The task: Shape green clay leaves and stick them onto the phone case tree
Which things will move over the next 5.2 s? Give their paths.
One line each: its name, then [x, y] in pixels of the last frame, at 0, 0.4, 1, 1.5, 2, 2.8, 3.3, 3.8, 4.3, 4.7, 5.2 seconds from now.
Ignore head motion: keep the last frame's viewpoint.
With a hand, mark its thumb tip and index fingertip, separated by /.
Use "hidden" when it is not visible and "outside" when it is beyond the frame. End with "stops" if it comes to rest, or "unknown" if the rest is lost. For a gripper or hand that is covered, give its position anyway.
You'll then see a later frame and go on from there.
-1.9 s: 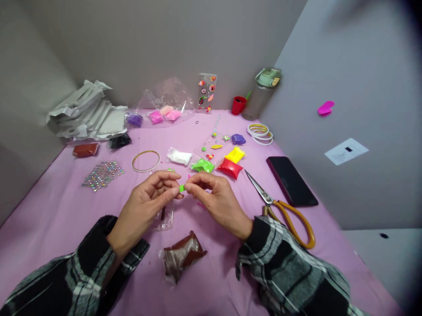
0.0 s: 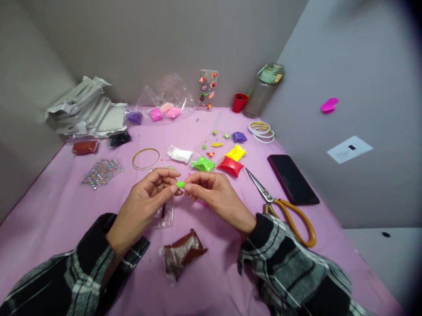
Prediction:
small piece of green clay: [181, 184] [181, 182] [181, 185] [181, 185] [182, 183] [180, 186] [177, 185] [175, 184] [172, 182] [170, 180] [167, 177]
left hand: [179, 184]/[179, 175] [176, 180]/[176, 176] [168, 175]/[172, 170] [180, 187]/[180, 180] [179, 190]/[177, 175] [179, 188]/[184, 185] [174, 187]/[171, 198] [178, 186]/[178, 186] [142, 165]/[146, 191] [159, 171]/[164, 170] [171, 179]/[171, 174]
right hand: [182, 186]/[183, 190] [183, 185]/[186, 187] [183, 189]/[186, 187] [183, 186]/[184, 184] [182, 185]/[185, 182] [181, 187]/[178, 190] [184, 179]/[184, 191] [186, 176]/[185, 189] [186, 178]/[185, 187] stops

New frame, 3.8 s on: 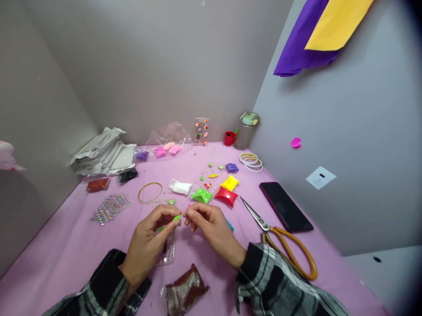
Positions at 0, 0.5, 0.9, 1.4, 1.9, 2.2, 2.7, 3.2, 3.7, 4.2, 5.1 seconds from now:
small piece of green clay: [177, 218] [174, 215] [172, 214] [170, 211] [173, 210] [172, 211] [171, 213] [169, 215] [169, 221] [180, 222] [185, 218]
left hand: [179, 219]/[180, 219] [150, 202]/[152, 225] [164, 206]/[167, 204] [174, 213]/[173, 208] [173, 211]/[173, 211] [169, 210]/[172, 204] [165, 208]/[164, 227] [174, 216]/[169, 215] [171, 211]/[169, 233] [178, 215]/[175, 235] [166, 206]/[167, 203]
right hand: [186, 210]/[185, 222] [186, 211]/[186, 220] [186, 213]/[185, 222] [186, 213]/[185, 224] [186, 214]/[185, 224] [186, 213]/[185, 224] [185, 213]/[184, 224] [185, 213]/[185, 224] [179, 224]/[180, 220] [178, 226]/[176, 225] [181, 220]/[182, 217]

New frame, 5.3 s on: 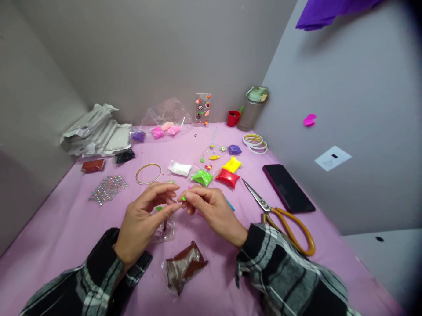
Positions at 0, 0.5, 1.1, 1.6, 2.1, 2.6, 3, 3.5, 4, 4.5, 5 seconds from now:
small piece of green clay: [183, 198] [177, 201] [170, 193] hidden hidden hidden [165, 190] [166, 190] [169, 192] [172, 193] [178, 197]
left hand: [179, 202]/[180, 189] [176, 202]/[180, 202] [172, 195]/[173, 193] [167, 193]/[168, 208] [168, 194]/[165, 213] [169, 192]/[169, 198] [169, 192]/[167, 190] [170, 192]/[169, 191] [170, 192]/[169, 195] [173, 194]/[174, 192] [178, 199]/[178, 198]
right hand: [184, 194]/[182, 208] [186, 191]/[180, 206] [186, 189]/[179, 204] [186, 190]/[181, 204] [185, 190]/[181, 205] [185, 191]/[180, 205] [185, 191]/[179, 206] [184, 191]/[180, 206] [185, 191]/[180, 205] [184, 194]/[180, 205] [179, 201]/[180, 201]

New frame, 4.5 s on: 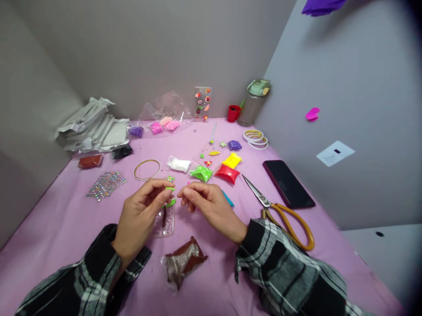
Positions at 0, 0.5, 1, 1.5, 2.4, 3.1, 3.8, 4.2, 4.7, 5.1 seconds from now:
small piece of green clay: [170, 189] [176, 193] stops
left hand: [172, 189]/[172, 188] [176, 195]/[177, 194] [176, 196]/[177, 195] [178, 197]/[177, 192] [176, 196]/[178, 193] [178, 197]/[180, 195] [177, 197]/[179, 195] [178, 196]/[177, 196] [178, 198]/[180, 195] [178, 197]/[177, 188]
right hand: [183, 190]/[179, 201] [177, 197]/[179, 197] [178, 196]/[179, 198] stops

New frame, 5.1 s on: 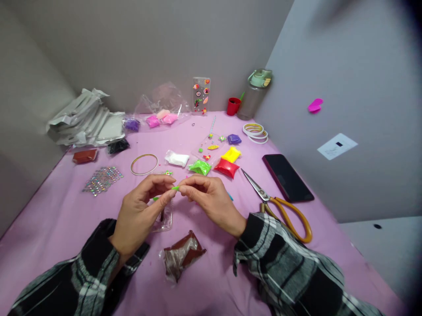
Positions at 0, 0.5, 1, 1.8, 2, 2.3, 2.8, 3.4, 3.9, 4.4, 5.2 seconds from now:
left hand: [176, 191]/[174, 182] [175, 188]/[174, 189] [176, 189]/[174, 192] [175, 190]/[174, 193] [176, 189]/[176, 190] [176, 189]/[175, 191] [176, 189]/[174, 190] [176, 191]/[175, 192] [175, 190]/[174, 193] [175, 189]/[175, 189] [176, 189]/[173, 192]

